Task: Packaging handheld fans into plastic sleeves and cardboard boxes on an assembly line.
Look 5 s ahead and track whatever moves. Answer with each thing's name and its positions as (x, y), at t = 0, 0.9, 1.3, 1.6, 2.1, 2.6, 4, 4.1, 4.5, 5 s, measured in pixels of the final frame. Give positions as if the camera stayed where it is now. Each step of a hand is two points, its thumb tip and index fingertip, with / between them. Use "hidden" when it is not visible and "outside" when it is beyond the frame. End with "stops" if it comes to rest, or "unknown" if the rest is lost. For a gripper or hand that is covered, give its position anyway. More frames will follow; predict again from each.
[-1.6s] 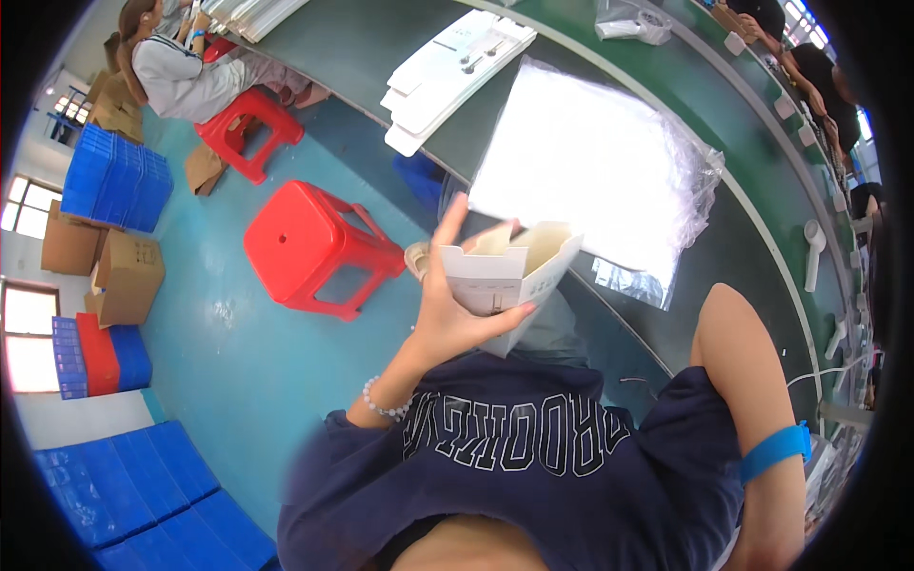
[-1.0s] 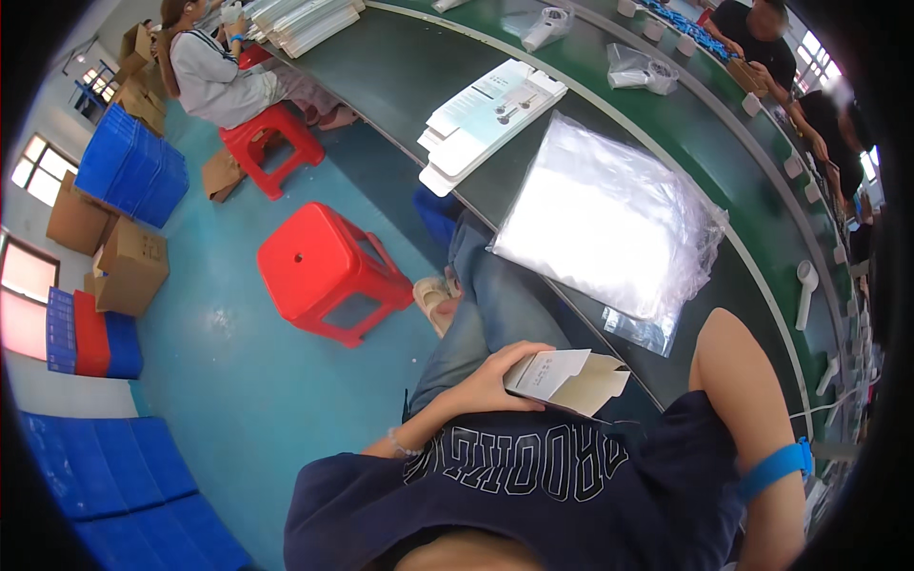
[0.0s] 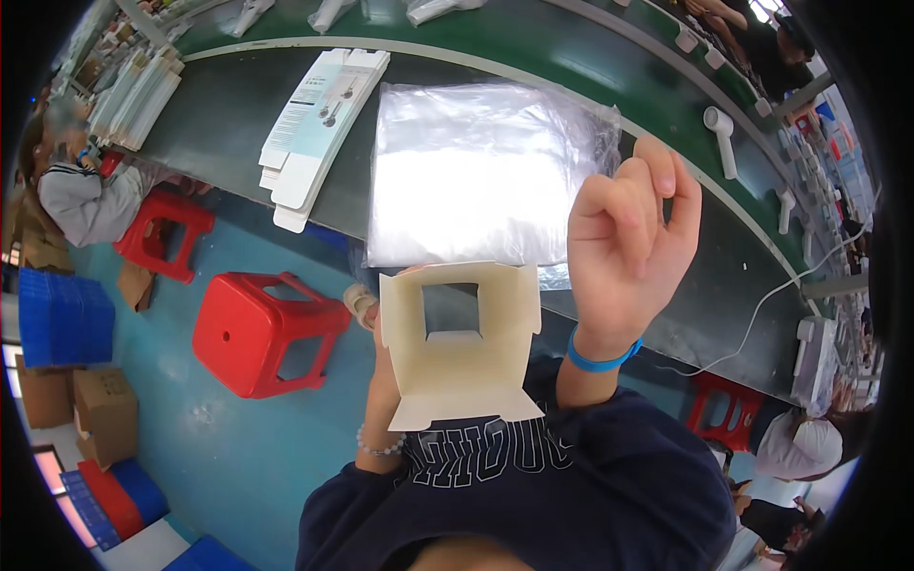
white cardboard fan box: (460, 344) (457, 341) (466, 336) (494, 318) (492, 270) (485, 294) (471, 295) (473, 294) (457, 188) (447, 6)
left hand: (439, 314)/(432, 267) (429, 322)/(420, 307) (454, 335)/(424, 290) (476, 335)/(410, 263) (482, 319)/(419, 249) (503, 318)/(492, 280) (502, 333)/(429, 299) (504, 335)/(431, 297) (475, 331)/(365, 256) (441, 338)/(429, 324)
right hand: (676, 153)/(675, 193) (679, 152)/(676, 197) (672, 186)/(668, 164) (604, 271)/(660, 173) (561, 249)/(549, 139) (537, 255)/(478, 177) (489, 274)/(482, 240) (490, 278)/(483, 238) (526, 212)/(482, 93) (529, 64)/(516, 22)

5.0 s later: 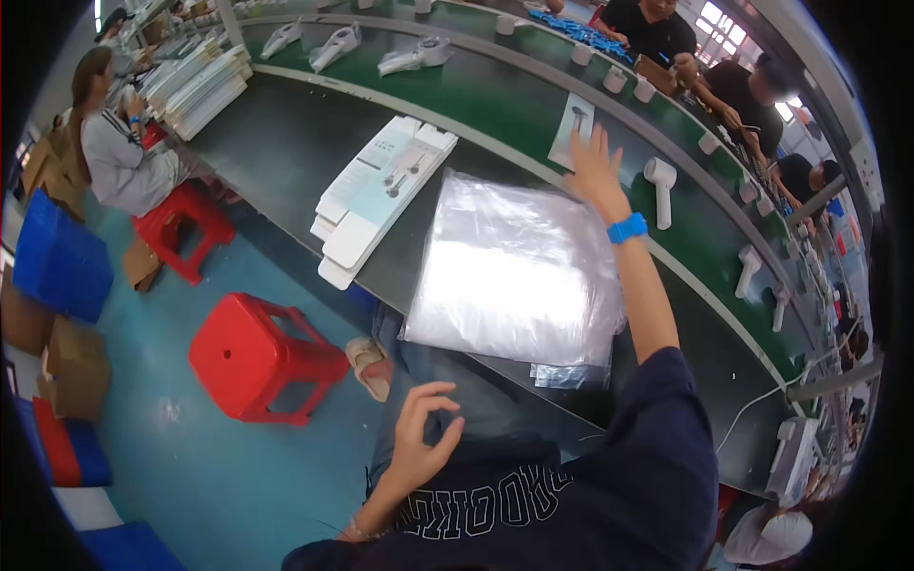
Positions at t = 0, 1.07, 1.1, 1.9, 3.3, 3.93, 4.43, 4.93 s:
white handheld fan: (661, 186) (661, 186) (661, 186) (661, 186) (599, 152) (616, 176) (634, 204) (650, 219)
clear plastic sleeve: hidden hidden hidden hidden hidden hidden (607, 359) (588, 365)
left hand: (457, 416)/(450, 402) (482, 335)/(491, 315) (481, 338)/(490, 319) (475, 351)/(495, 336) (572, 414)/(580, 402) (557, 383)/(555, 376) (574, 370)/(575, 363) (557, 378)/(570, 366)
right hand: (574, 173)/(571, 130) (501, 373)/(493, 376) (502, 374)/(494, 376) (510, 458)/(513, 428) (581, 110)/(591, 81) (578, 131)/(579, 103) (625, 171)/(648, 130) (648, 223)/(669, 187)

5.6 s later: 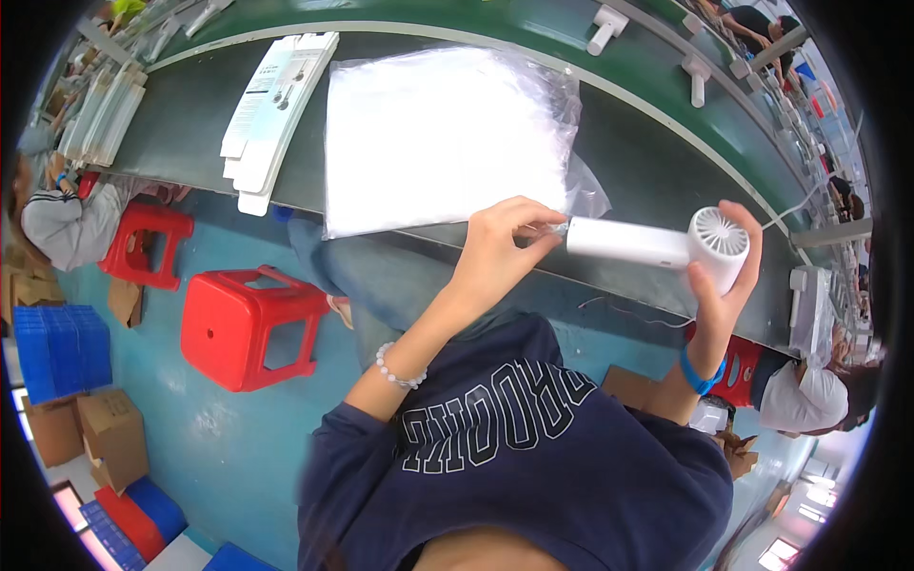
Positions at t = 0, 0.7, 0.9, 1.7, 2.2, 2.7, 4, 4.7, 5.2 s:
white handheld fan: (671, 246) (687, 268) (688, 283) (632, 273) (603, 235) (579, 208) outside outside outside
white handheld fan: (607, 29) (607, 29) (607, 29) (607, 29) (607, 29) (607, 29) (607, 29) (607, 29) outside
clear plastic sleeve: (578, 197) (585, 213) (593, 219) (580, 232) (591, 218) (586, 191) outside outside outside
left hand: (551, 239)/(560, 218) (576, 266)/(583, 204) (583, 270)/(591, 206) (598, 291)/(622, 227) (602, 298)/(636, 251) (562, 240)/(552, 214) (445, 186)/(446, 170) (510, 237)/(525, 211) (560, 282)/(563, 225)
right hand: (691, 262)/(724, 203) (689, 269)/(724, 242) (708, 284)/(734, 243) (648, 274)/(651, 230) (595, 273)/(619, 230) (567, 253)/(600, 221) outside outside outside

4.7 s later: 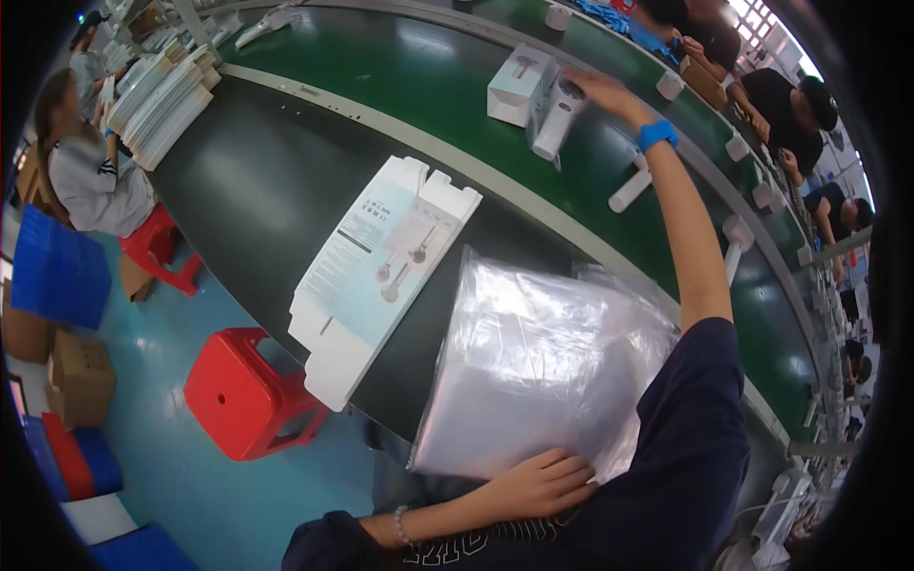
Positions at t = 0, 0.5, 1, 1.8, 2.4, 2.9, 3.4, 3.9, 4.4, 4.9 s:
white handheld fan: (558, 114) (470, 114) stops
white handheld fan: (631, 186) (629, 161) (663, 237) (653, 486) (673, 491) (654, 495) (664, 461) (732, 385) (697, 246) (701, 263)
white handheld fan: (735, 243) (735, 243) (735, 243) (735, 243) (735, 243) (735, 243) (735, 243) (735, 243) (735, 243) (617, 147)
clear plastic sleeve: (554, 121) (467, 118) stops
clear plastic sleeve: hidden hidden hidden (604, 462) (646, 457) (643, 469) (670, 456) (732, 403) (698, 256) (701, 267)
left hand: (570, 493)/(593, 479) (587, 507)/(612, 472) (562, 505)/(584, 481) (570, 464)/(580, 464) (611, 482)/(641, 467) (625, 515)/(671, 484) (635, 517)/(678, 502) (608, 501)/(635, 483) (560, 501)/(577, 484) (558, 494)/(586, 477)
right hand: (560, 89)/(574, 79) (639, 164)/(660, 136) (663, 310)/(704, 263) (663, 526)/(693, 477) (668, 516)/(706, 491) (658, 523)/(685, 473) (640, 488)/(692, 455) (708, 366)/(746, 337) (704, 179)/(718, 180) (630, 135)/(647, 116)

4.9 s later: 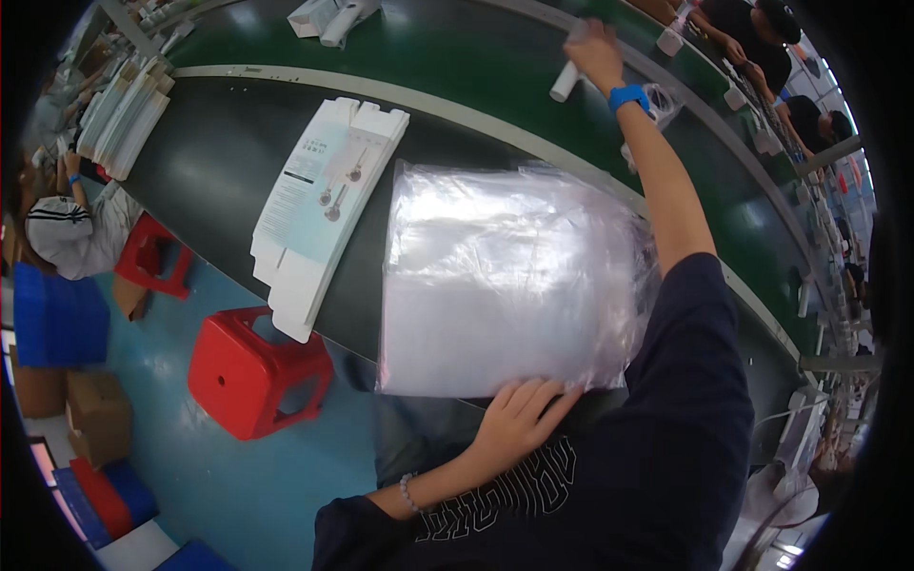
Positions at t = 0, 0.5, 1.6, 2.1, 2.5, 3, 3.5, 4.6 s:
white handheld fan: (571, 69) (565, 95) (615, 383) (616, 389) (625, 389) (690, 357) (668, 407) (663, 390)
clear plastic sleeve: hidden hidden hidden hidden (597, 370) (635, 359) stops
large pack of plastic sleeves: (514, 280) (514, 280) (493, 251) (514, 270) (516, 278) stops
left hand: (550, 412)/(577, 387) (568, 364)/(596, 332) (590, 250)/(598, 234) (562, 387)/(583, 362) (560, 386)/(570, 372) (600, 380)/(599, 374) (597, 390)/(616, 381) (626, 410)/(650, 377)
right hand: (569, 45)/(584, 26) (583, 92)/(604, 65) (621, 401)/(618, 355) (621, 402)/(627, 360) (633, 406)/(642, 356) (716, 370)/(683, 352) (702, 431)/(716, 387) (686, 424)/(695, 381)

